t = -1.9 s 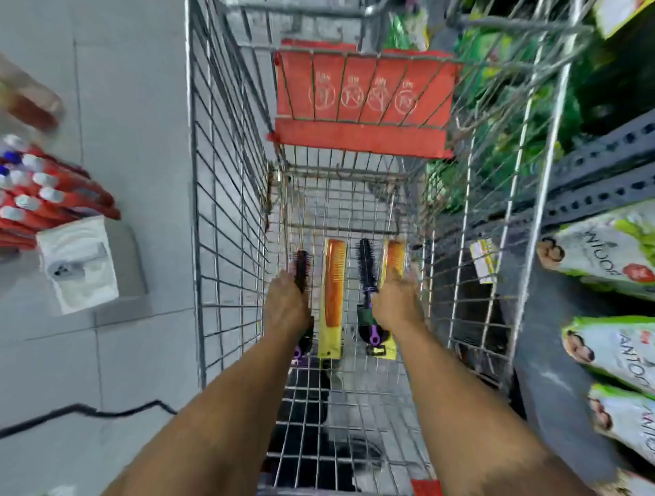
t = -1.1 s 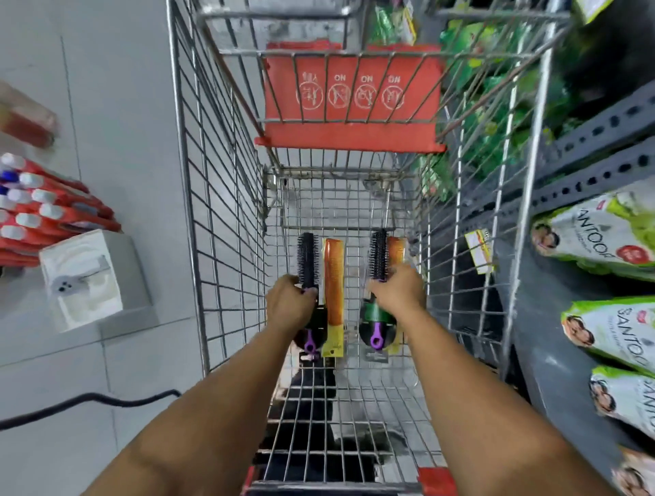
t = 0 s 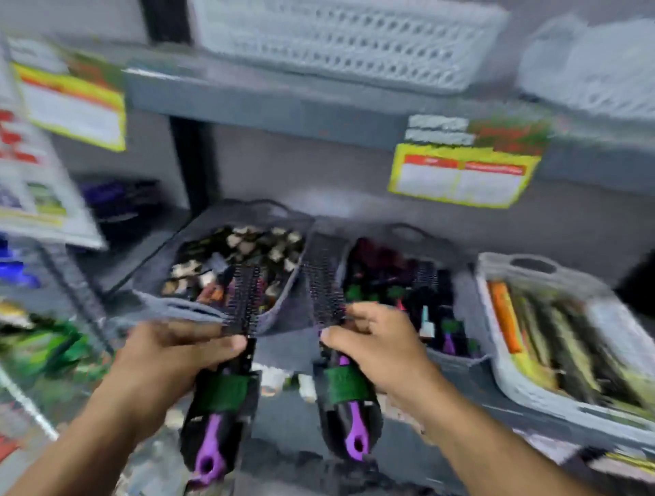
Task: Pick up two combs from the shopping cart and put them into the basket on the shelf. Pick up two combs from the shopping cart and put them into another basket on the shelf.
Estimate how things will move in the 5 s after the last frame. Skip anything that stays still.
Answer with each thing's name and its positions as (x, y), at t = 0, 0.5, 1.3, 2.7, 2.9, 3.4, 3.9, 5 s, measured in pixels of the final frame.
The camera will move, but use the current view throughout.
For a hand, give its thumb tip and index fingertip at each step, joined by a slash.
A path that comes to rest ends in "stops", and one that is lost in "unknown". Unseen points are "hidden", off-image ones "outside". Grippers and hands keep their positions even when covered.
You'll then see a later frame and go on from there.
round black hairbrush with purple handle: (228, 373) (403, 277) (389, 300) hidden hidden hidden hidden hidden
round black hairbrush with purple handle: (339, 363) (471, 277) (433, 309) hidden hidden hidden hidden hidden
left hand: (247, 349)/(243, 350) (433, 258)/(401, 259) (410, 286)/(393, 283) (66, 307)/(49, 279) outside outside outside outside
right hand: (319, 336)/(320, 329) (465, 254)/(473, 262) (430, 295)/(447, 299) (193, 284)/(206, 252) (60, 342)/(77, 297) outside outside outside

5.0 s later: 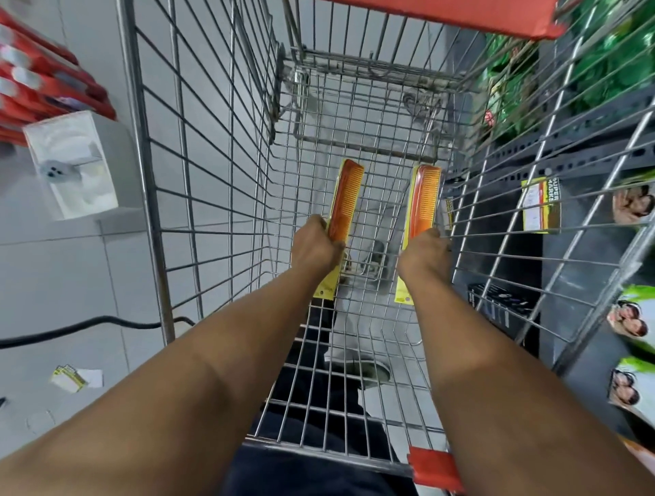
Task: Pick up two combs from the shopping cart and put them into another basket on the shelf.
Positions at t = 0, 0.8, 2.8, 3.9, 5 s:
orange comb on yellow card: (340, 225) (325, 227) hidden hidden outside
orange comb on yellow card: (420, 227) (408, 243) hidden hidden outside
left hand: (340, 243)/(327, 232) (326, 222)/(327, 220) unknown
right hand: (424, 253)/(438, 238) (409, 236)/(416, 237) unknown

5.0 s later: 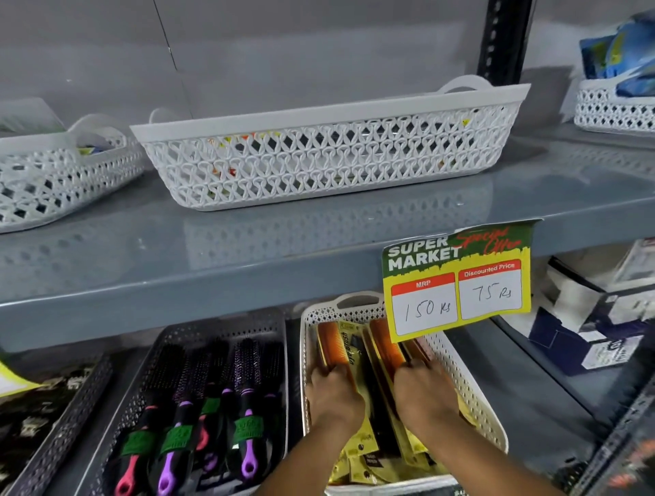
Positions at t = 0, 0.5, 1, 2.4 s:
orange comb on yellow card: (337, 368) (358, 386) (367, 384) (364, 389)
orange comb on yellow card: (393, 370) (403, 385) stops
left hand: (346, 382)/(351, 371) (344, 395)/(358, 362) (374, 398)/(365, 362) (378, 399)/(360, 346)
right hand: (410, 387)/(404, 383) (404, 384)/(407, 357) stops

